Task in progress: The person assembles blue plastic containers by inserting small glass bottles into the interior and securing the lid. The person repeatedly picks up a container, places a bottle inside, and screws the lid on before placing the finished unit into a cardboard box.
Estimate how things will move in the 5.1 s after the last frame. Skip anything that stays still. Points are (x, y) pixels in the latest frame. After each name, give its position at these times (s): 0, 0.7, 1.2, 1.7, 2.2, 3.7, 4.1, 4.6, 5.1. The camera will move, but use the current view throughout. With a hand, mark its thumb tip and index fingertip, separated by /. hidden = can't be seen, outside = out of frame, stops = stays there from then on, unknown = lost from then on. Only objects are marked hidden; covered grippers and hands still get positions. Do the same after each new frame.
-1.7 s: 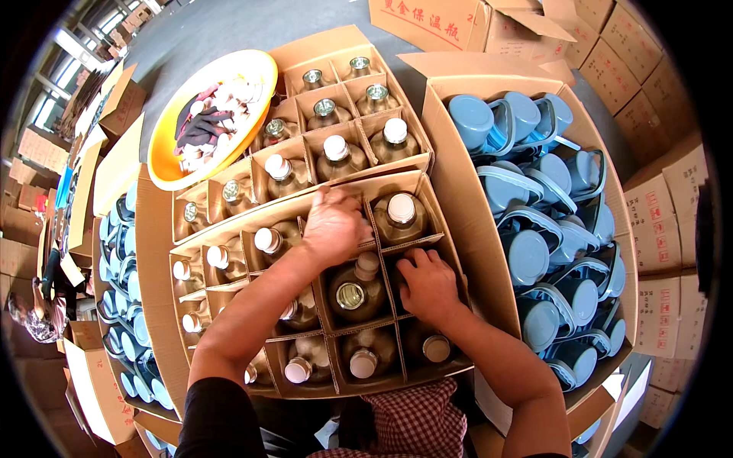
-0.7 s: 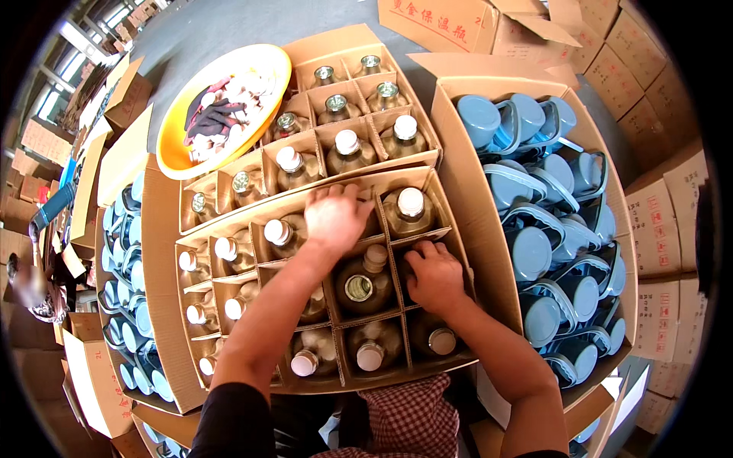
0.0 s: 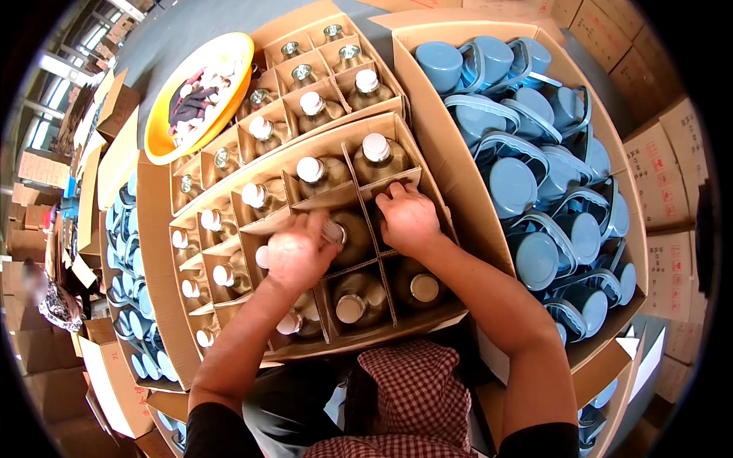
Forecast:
blue plastic thermos shell: (580, 306) (580, 306) (538, 348) outside outside hidden outside outside outside
round gray screw lid: hidden hidden hidden (351, 380) (261, 323) (212, 448) (191, 447) (246, 261) (168, 277)
small pale bottle stopper: (332, 231) (328, 246) (324, 259) stops
left hand: (337, 244)/(327, 215) (350, 233)/(345, 208) (322, 361)/(322, 340) (398, 430)/(413, 418) (279, 383)/(295, 377) outside/(180, 447) outside/(179, 424) (215, 280)/(249, 266) (181, 284)/(206, 254)
right hand: (390, 220)/(388, 208) (446, 244)/(447, 209) (536, 341)/(550, 337) unknown

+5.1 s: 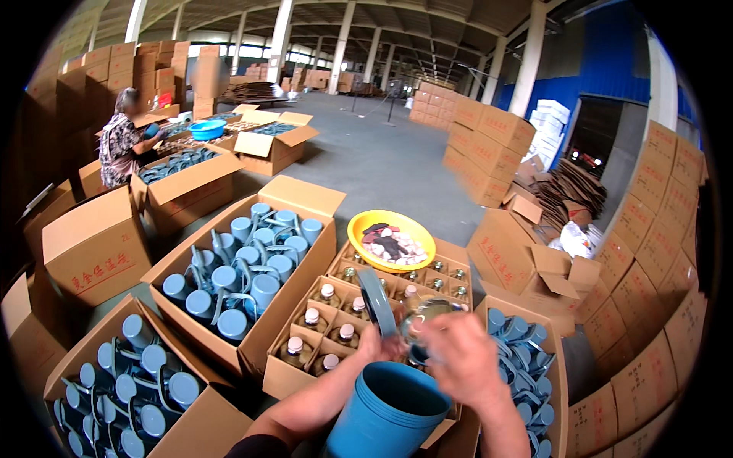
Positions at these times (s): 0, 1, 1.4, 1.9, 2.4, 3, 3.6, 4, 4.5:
blue plastic thermos shell: (384, 421) (384, 421) (384, 421) (384, 436) (378, 449) (364, 438) (365, 433) (379, 429) (383, 436)
round gray screw lid: (377, 303) (358, 294) (381, 319) (430, 376) (428, 386) (410, 378) (412, 379) (413, 380) (430, 385)
silvered glass liner bottle: (431, 326) (401, 390) (401, 399) hidden hidden hidden hidden hidden hidden
left hand: (390, 312)/(409, 315) (325, 282)/(337, 271) (348, 324)/(347, 297) (410, 402)/(424, 379) (401, 433)/(420, 391) (392, 414)/(407, 374) (414, 404)/(404, 378) (390, 382)/(387, 374) (434, 403)/(421, 389)
right hand: (439, 362)/(424, 323) (409, 392)/(421, 384) (421, 411)/(407, 386) (483, 378)/(453, 363) (469, 411)/(453, 396) (467, 369)/(435, 371) (448, 357)/(425, 368) (479, 382)/(444, 386) (481, 369)/(433, 347)

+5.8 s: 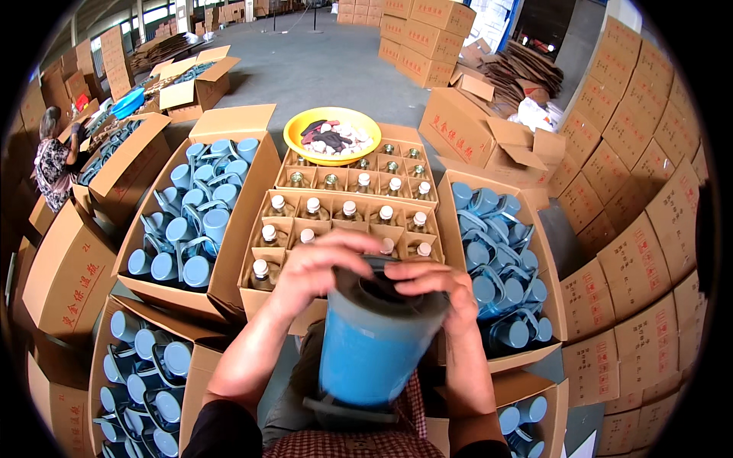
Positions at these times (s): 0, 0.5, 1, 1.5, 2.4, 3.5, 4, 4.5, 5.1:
blue plastic thermos shell: (372, 349) (373, 400) (413, 356) (393, 329) (532, 315) (488, 339) stops
blue plastic thermos shell: (512, 333) (512, 333) (512, 333) (512, 333) hidden (518, 328) (503, 286) (381, 331) (353, 338)
round gray screw lid: (387, 292) (401, 343) (453, 292) (402, 251) hidden hidden hidden hidden hidden
round gray screw lid: hidden hidden hidden hidden hidden hidden (398, 233) (408, 254) (363, 265)
left hand: (348, 281)/(370, 273) (403, 314)/(416, 317) (379, 339)/(380, 326) (348, 329)/(355, 322) (444, 294)/(445, 298) (401, 315)/(404, 317) (413, 285)/(422, 287) (362, 299)/(367, 301) (342, 314)/(352, 315)
right hand: (462, 293)/(400, 291) (416, 362)/(414, 340) (481, 282)/(484, 273) (404, 415)/(389, 389) (554, 304)/(550, 307) (532, 319)/(542, 315) (592, 349)/(592, 345) (429, 411)/(424, 409) (410, 259)/(416, 227)

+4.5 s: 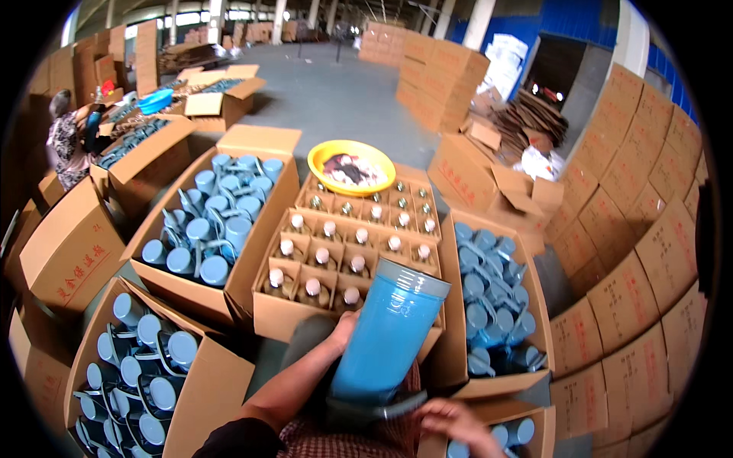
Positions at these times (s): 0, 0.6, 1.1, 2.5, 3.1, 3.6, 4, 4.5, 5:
blue plastic thermos shell: (384, 341) (357, 347) (325, 296) (357, 300) (357, 300) (357, 300) (375, 312) (374, 322) (372, 325)
round gray screw lid: (412, 276) (370, 283) (330, 256) (311, 230) (283, 242) (317, 207) (386, 260) (384, 269) (384, 269)
silvered glass liner bottle: (349, 300) hidden hidden (354, 206) (375, 239) (374, 283) hidden hidden hidden
left hand: (368, 313)/(372, 316) (348, 325)/(356, 327) (290, 263)/(297, 248) (320, 238)/(342, 236) (327, 233)/(335, 251) (286, 200)/(292, 193) (369, 268)/(379, 257) (358, 311)/(368, 272) (359, 303)/(369, 277)
right hand: (426, 413)/(420, 411) (418, 273)/(424, 249) (329, 242)/(325, 243) (366, 225)/(347, 201) (408, 235)/(381, 210) (373, 286)/(380, 276) (438, 251)/(402, 249) (440, 281)/(420, 278) (445, 281)/(423, 278)

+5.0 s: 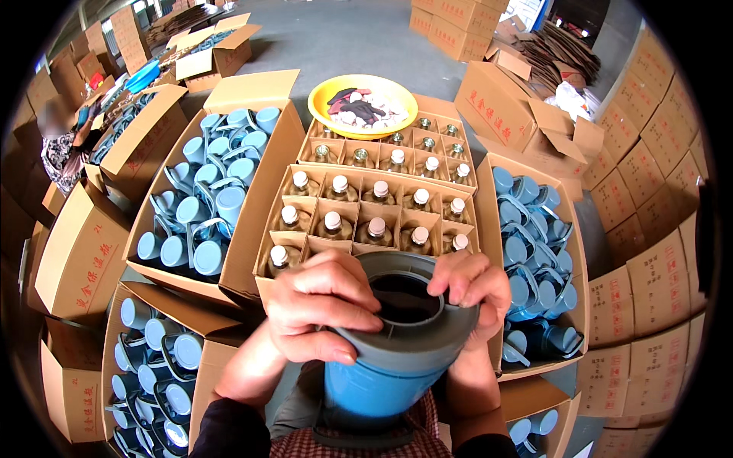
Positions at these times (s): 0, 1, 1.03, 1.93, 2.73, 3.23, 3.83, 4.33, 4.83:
blue plastic thermos shell: (380, 384) (371, 363) (371, 363) (350, 411) (381, 371) (409, 372) (405, 375) (394, 414) (449, 387)
round gray screw lid: (401, 302) (380, 287) (378, 286) (335, 324) (393, 283) (438, 303) (434, 299) (427, 344) (501, 330)
left hand: (356, 374)/(377, 319) (356, 346)/(362, 295) (354, 346)/(359, 295) (349, 376)/(346, 332) (428, 312)/(419, 309) (430, 331)/(422, 311) (433, 338)/(429, 314) (389, 281)/(422, 292) (417, 353)/(417, 344)
right hand: (497, 327)/(463, 303) (453, 243)/(406, 271) (451, 243)/(405, 271) (392, 351)/(341, 305) (430, 233)/(405, 270) (495, 264)/(444, 278) (488, 260)/(433, 286) (475, 370)/(483, 365) (495, 327)/(515, 329)

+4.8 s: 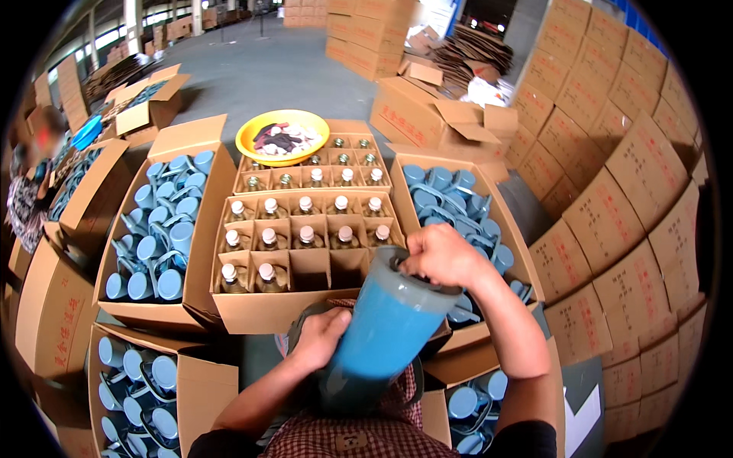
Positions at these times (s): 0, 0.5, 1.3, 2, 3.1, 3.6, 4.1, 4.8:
blue plastic thermos shell: (384, 332) (362, 320) (519, 282) (503, 260) (486, 298) (486, 298) (486, 298) hidden
blue plastic thermos shell: (509, 291) (509, 291) (509, 291) (509, 291) (511, 289) (511, 301) (540, 235) (346, 274)
round gray screw lid: (415, 275) (379, 251) hidden hidden hidden hidden hidden hidden
left hand: (351, 316)/(353, 313) (323, 329)/(327, 327) (461, 273)/(458, 277) (424, 318)/(429, 312) (428, 324)/(432, 315) (432, 327)/(436, 319) (430, 285)/(435, 297) (325, 266)/(356, 255)
right hand: (401, 268)/(420, 265) (422, 302)/(422, 283) (531, 294)/(526, 293) (548, 266)/(540, 267) (501, 298)/(503, 295) (493, 285)/(494, 291) (537, 270)/(543, 278) (400, 334)/(405, 328)

